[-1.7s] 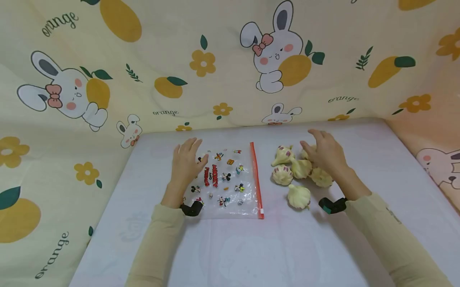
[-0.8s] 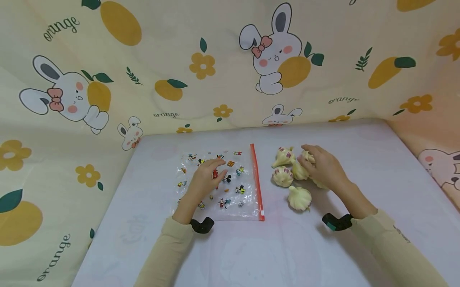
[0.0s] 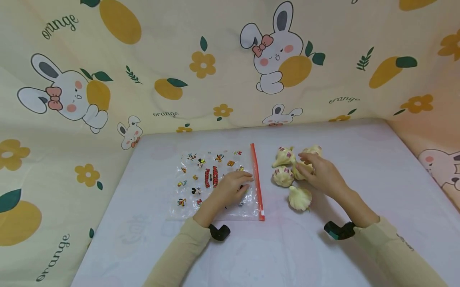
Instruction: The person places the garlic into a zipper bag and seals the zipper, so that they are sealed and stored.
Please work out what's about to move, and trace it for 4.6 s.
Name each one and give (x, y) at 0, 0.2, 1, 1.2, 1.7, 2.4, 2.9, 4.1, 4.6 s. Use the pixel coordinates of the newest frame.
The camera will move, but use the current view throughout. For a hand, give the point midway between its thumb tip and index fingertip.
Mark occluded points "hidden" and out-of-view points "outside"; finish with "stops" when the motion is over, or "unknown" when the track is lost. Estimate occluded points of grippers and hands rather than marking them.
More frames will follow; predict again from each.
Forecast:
left hand: (255, 182) (260, 184) (266, 190) (265, 190) (261, 189) (256, 184) (252, 183) (254, 181) (255, 177)
right hand: (302, 161) (301, 164) (293, 172) (289, 172) (278, 173) (267, 183) (261, 185) (256, 184) (257, 185)

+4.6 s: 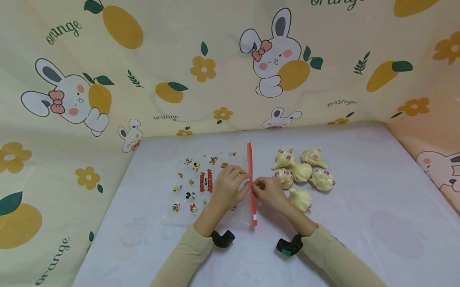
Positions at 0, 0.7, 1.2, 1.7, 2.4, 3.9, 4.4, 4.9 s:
clear cartoon-print zipper bag with red zip: (211, 187) (210, 187) (211, 184) (213, 180) (217, 175) stops
left hand: (255, 179) (252, 181) (248, 176) (240, 170) (228, 161) (226, 156) stops
right hand: (257, 187) (255, 187) (256, 187) (257, 183) (259, 181) (260, 176) (269, 173) (286, 170)

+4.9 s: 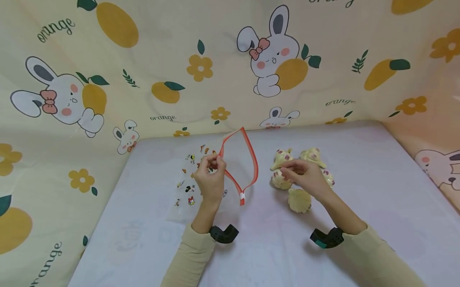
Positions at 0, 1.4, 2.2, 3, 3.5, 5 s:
white garlic bulb: (300, 200) (298, 201) (298, 198) (296, 192) (294, 184) (277, 168)
right hand: (285, 170) (301, 195) (302, 197) (301, 193) (301, 186) (284, 168)

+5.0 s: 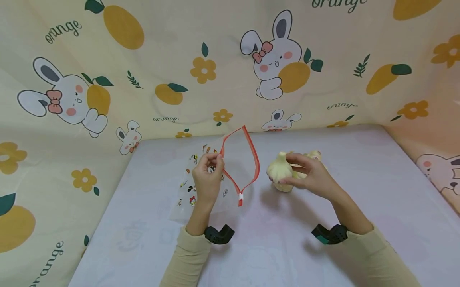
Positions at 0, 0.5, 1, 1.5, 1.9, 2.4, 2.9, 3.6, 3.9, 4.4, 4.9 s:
white garlic bulb: (280, 170) (274, 165) (267, 162) (263, 160) (259, 161) (256, 163) (255, 164) (235, 172) hidden hidden hidden
right hand: (286, 170) (280, 165) (274, 162) (270, 160) (266, 161) (263, 164) (262, 165) (261, 167) (264, 167) (283, 167) (307, 163)

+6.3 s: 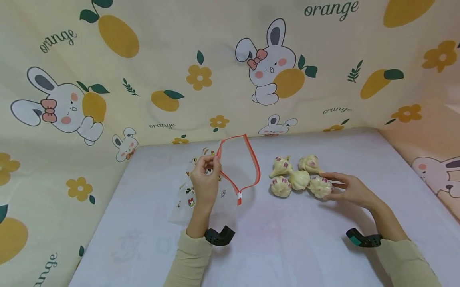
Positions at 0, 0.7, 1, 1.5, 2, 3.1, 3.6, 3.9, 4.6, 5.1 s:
white garlic bulb with purple spots: (321, 187) (321, 187) (321, 185) (323, 182) (319, 177) (303, 169) (298, 166) (295, 164) (282, 164) (272, 161)
right hand: (326, 187) (328, 186) (328, 184) (329, 180) (325, 175) (310, 166) (306, 163) (302, 161) (291, 161) (282, 158)

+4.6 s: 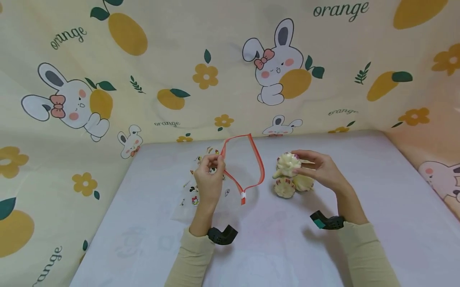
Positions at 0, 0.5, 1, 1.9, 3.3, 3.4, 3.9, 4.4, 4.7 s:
white garlic bulb with purple spots: (288, 164) (279, 161) (272, 161) (262, 166) hidden hidden hidden hidden hidden
right hand: (296, 162) (287, 159) (280, 159) (270, 164) (277, 165) (283, 163) (307, 156) (315, 155) (317, 156)

